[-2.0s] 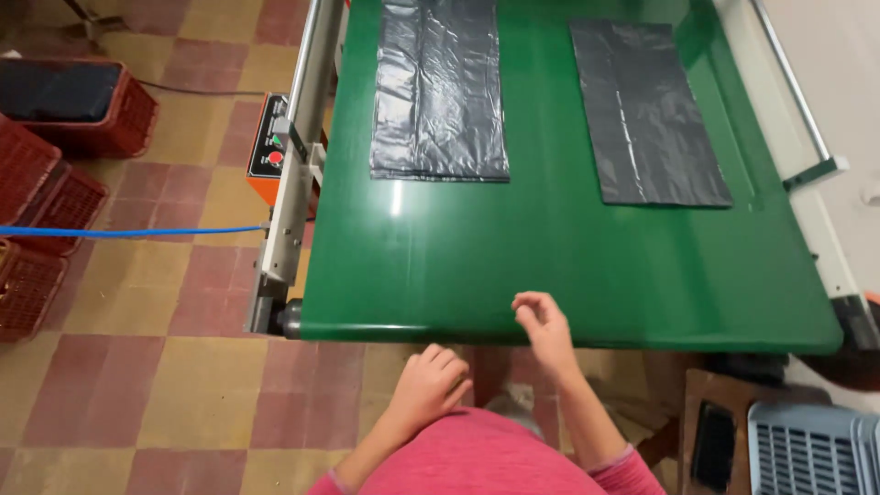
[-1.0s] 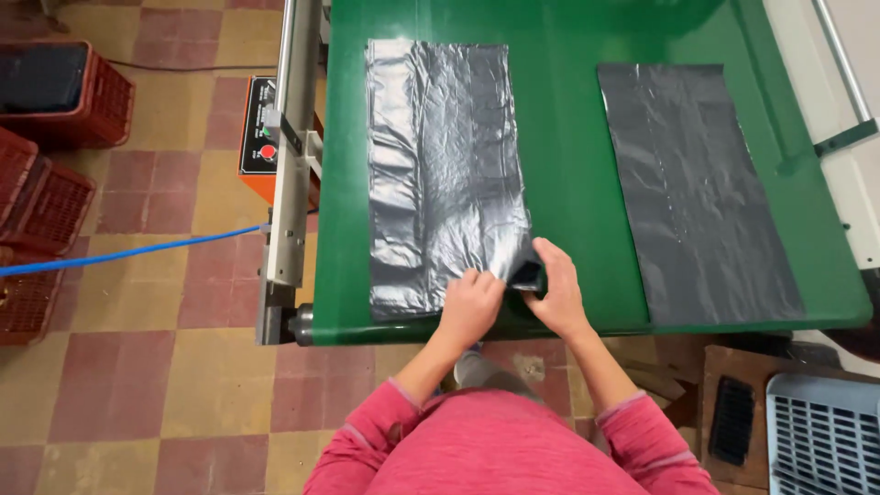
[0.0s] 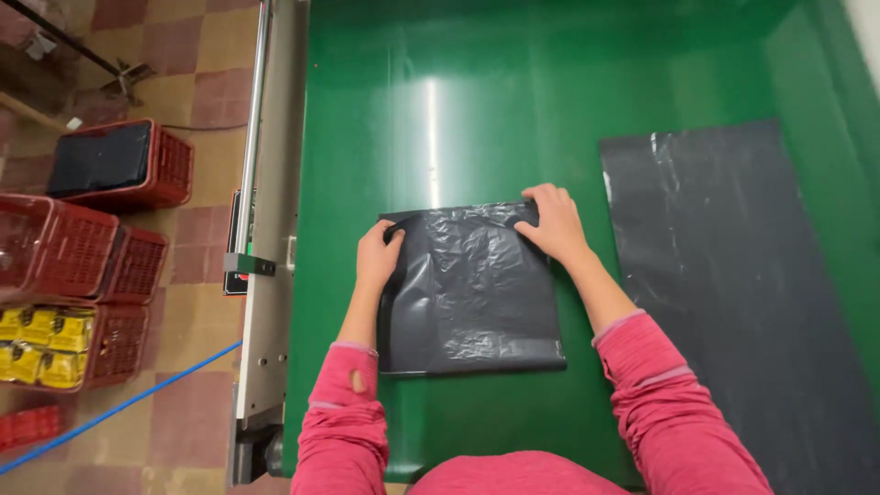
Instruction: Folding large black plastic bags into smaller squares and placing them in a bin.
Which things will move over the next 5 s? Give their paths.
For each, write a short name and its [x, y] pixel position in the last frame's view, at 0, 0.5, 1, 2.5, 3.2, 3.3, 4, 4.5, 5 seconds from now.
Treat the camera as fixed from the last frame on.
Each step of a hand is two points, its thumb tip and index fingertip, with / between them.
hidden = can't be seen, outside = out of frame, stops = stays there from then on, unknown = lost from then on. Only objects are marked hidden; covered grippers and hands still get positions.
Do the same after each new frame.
black plastic bag: [470, 289] [459, 304] [449, 340] [488, 332] stops
black plastic bag: [736, 296] [736, 296] [736, 296] [707, 293] [645, 292] [646, 304] [641, 323] [659, 329] [693, 343]
left hand: [403, 231]/[396, 228] [396, 266]/[425, 274] [397, 372]/[370, 336] [670, 462]/[675, 440] [587, 232]/[571, 227] [588, 229]/[569, 221] [558, 283]/[586, 285] [609, 390]/[614, 365] [688, 305]/[662, 327]
right hand: [519, 224]/[528, 198] [498, 254]/[494, 240] [512, 365]/[506, 353] [701, 478]/[715, 444] [737, 228]/[743, 218] [722, 225]/[731, 211] [742, 319]/[745, 308] [712, 396]/[713, 365] [739, 390]/[723, 374]

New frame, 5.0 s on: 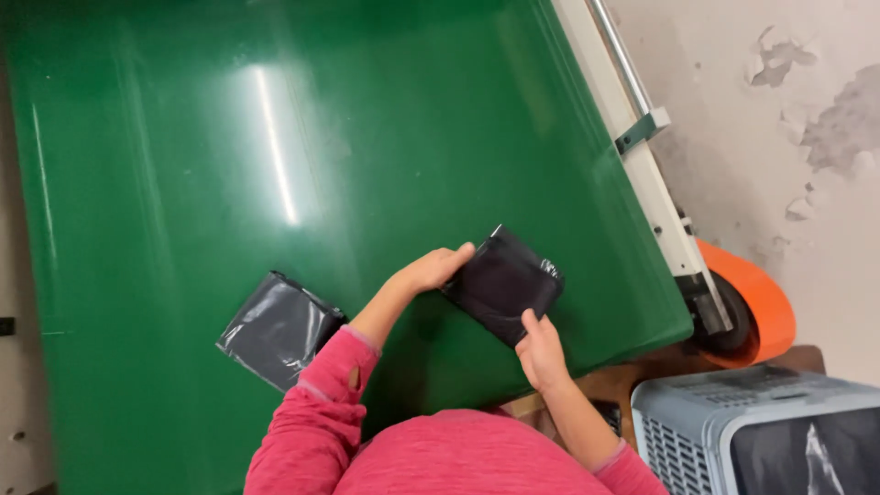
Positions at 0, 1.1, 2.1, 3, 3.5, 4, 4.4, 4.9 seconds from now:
black plastic bag: [279, 330] [288, 335] [537, 403] hidden hidden hidden hidden hidden
black plastic bag: [503, 283] [296, 315] [547, 404] hidden hidden hidden hidden hidden
black plastic bag: hidden hidden hidden [137, 69] [137, 69] [231, 250] [255, 250] [249, 250]
left hand: [472, 251]/[460, 276] [262, 301]/[246, 293] [439, 411]/[436, 396] [425, 440]/[424, 429] outside [232, 461]/[220, 453] [249, 418]/[243, 415] [257, 444]/[249, 435]
right hand: [527, 314]/[518, 303] [316, 328]/[326, 300] [580, 425]/[587, 418] outside [342, 420]/[339, 413] [358, 411]/[359, 404] [341, 357]/[349, 353] [305, 349]/[332, 369]

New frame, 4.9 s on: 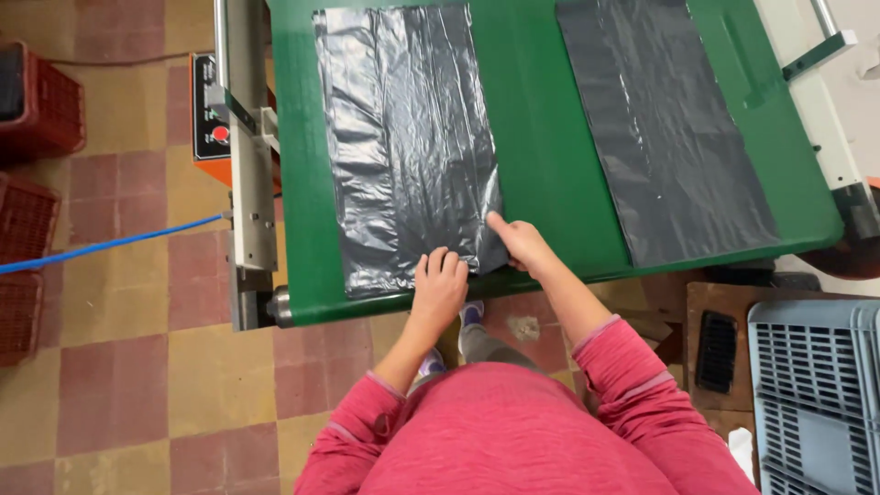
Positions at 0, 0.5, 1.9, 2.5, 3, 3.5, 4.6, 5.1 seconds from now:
black plastic bag: [408, 148] [410, 150] [447, 162] [446, 172] [479, 188] [490, 176] [508, 147] [508, 147]
black plastic bag: [663, 131] [663, 131] [663, 131] [663, 131] [663, 131] [663, 131] [632, 141] [625, 138]
left hand: [462, 279]/[460, 268] [477, 283]/[461, 252] [395, 93]/[369, 78] [376, 172]/[366, 162] [453, 179]/[450, 195] [490, 147]/[464, 144] [589, 73]/[576, 74] [600, 99]/[592, 107]
right hand: [494, 218]/[504, 245] [479, 219]/[485, 237] [470, 84]/[468, 67] [502, 178]/[495, 166] [476, 228]/[466, 219] [539, 215]/[531, 215] [687, 70]/[689, 61] [665, 74]/[665, 59]

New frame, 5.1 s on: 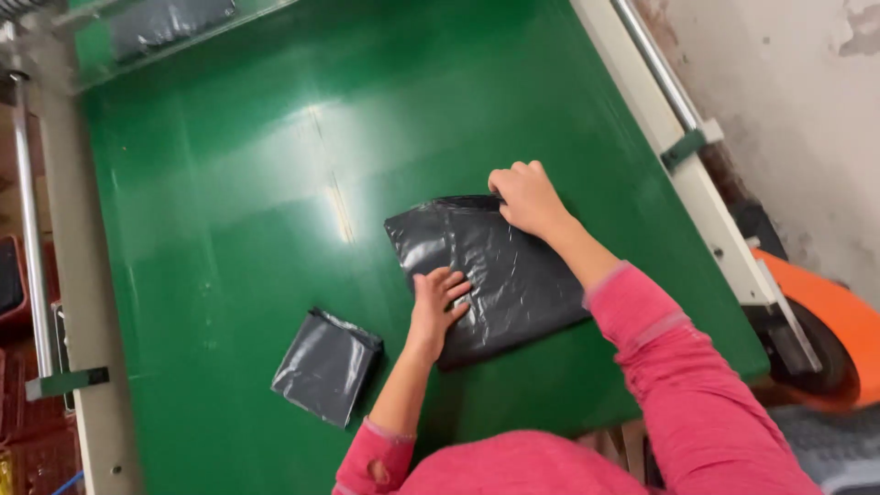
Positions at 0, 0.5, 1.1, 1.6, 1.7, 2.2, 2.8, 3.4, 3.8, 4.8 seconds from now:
black plastic bag: [326, 367] [326, 367] [326, 367] [326, 367] [326, 367] [340, 364] [333, 415] outside outside hidden
black plastic bag: [488, 279] [497, 303] [548, 307] [577, 310] [544, 306] [367, 331] [342, 384] outside outside hidden
black plastic bag: [172, 22] hidden hidden hidden hidden hidden hidden hidden hidden [206, 382]
left hand: [422, 274]/[436, 262] [443, 356]/[417, 323] [506, 280]/[497, 299] [530, 309]/[519, 301] [476, 354]/[466, 343] [319, 339]/[299, 331] [340, 410]/[336, 386] unknown
right hand: [506, 210]/[499, 196] [551, 334]/[543, 322] [556, 346]/[550, 333] [578, 334]/[580, 322] [540, 335]/[545, 309] [361, 360]/[376, 335] [346, 440]/[351, 387] outside outside outside/[399, 479]

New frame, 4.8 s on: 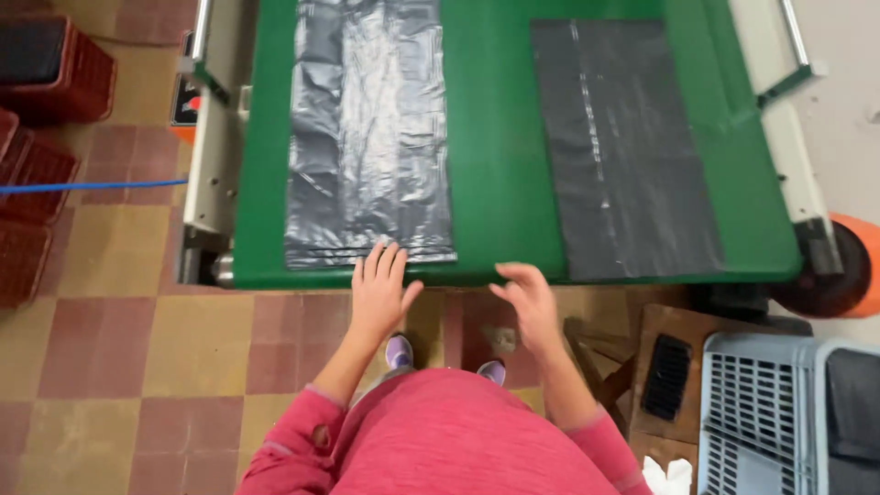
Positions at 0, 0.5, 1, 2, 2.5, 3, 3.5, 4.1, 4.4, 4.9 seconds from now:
black plastic bag: [370, 124] [359, 138] [362, 153] [410, 130] [394, 145] [403, 156] [446, 178] [438, 164] stops
black plastic bag: [623, 144] [623, 144] [623, 144] [623, 144] [623, 144] [623, 144] [623, 144] [607, 150] [605, 162] [572, 178]
left hand: [419, 287]/[403, 252] [403, 283]/[394, 245] [333, 282]/[341, 260] [357, 71]/[350, 56] [300, 138]/[345, 144] [357, 204]/[354, 202] [419, 158]/[403, 162] [576, 268]/[593, 254] [599, 226]/[597, 222] [532, 94]/[514, 96]
right hand: [511, 284]/[507, 269] [461, 214]/[461, 223] [452, 254]/[445, 239] [437, 84]/[444, 57] [444, 165]/[437, 152] [386, 215]/[376, 180] [458, 203]/[455, 203] [659, 285]/[674, 231] [711, 256]/[708, 247] [636, 86]/[639, 78]

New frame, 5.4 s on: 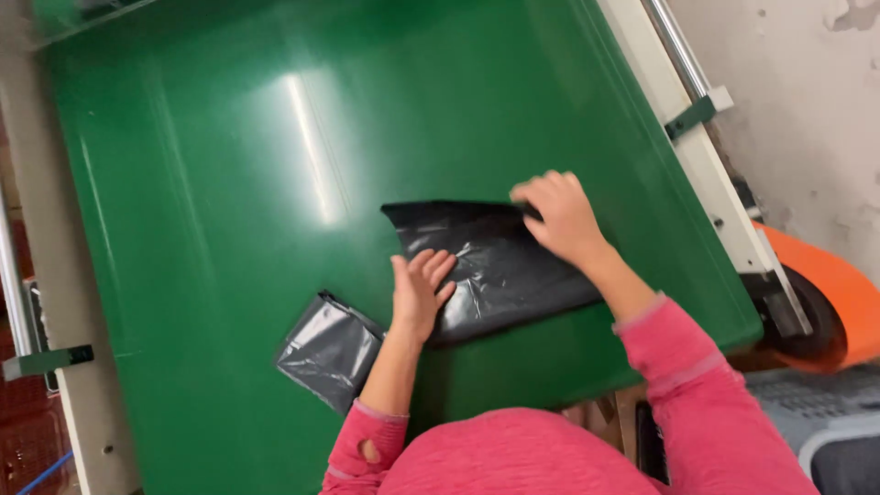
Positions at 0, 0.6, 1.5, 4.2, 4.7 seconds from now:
black plastic bag: [330, 351] [330, 351] [330, 351] outside hidden
black plastic bag: [498, 268] [505, 276] [573, 287] outside hidden
left hand: [401, 255]/[434, 249] [455, 352]/[451, 336] [526, 290]/[514, 282] [517, 474]/[518, 462] outside
right hand: [528, 221]/[520, 200] [511, 352]/[500, 317] [571, 320]/[573, 309] outside [621, 477]/[623, 466]

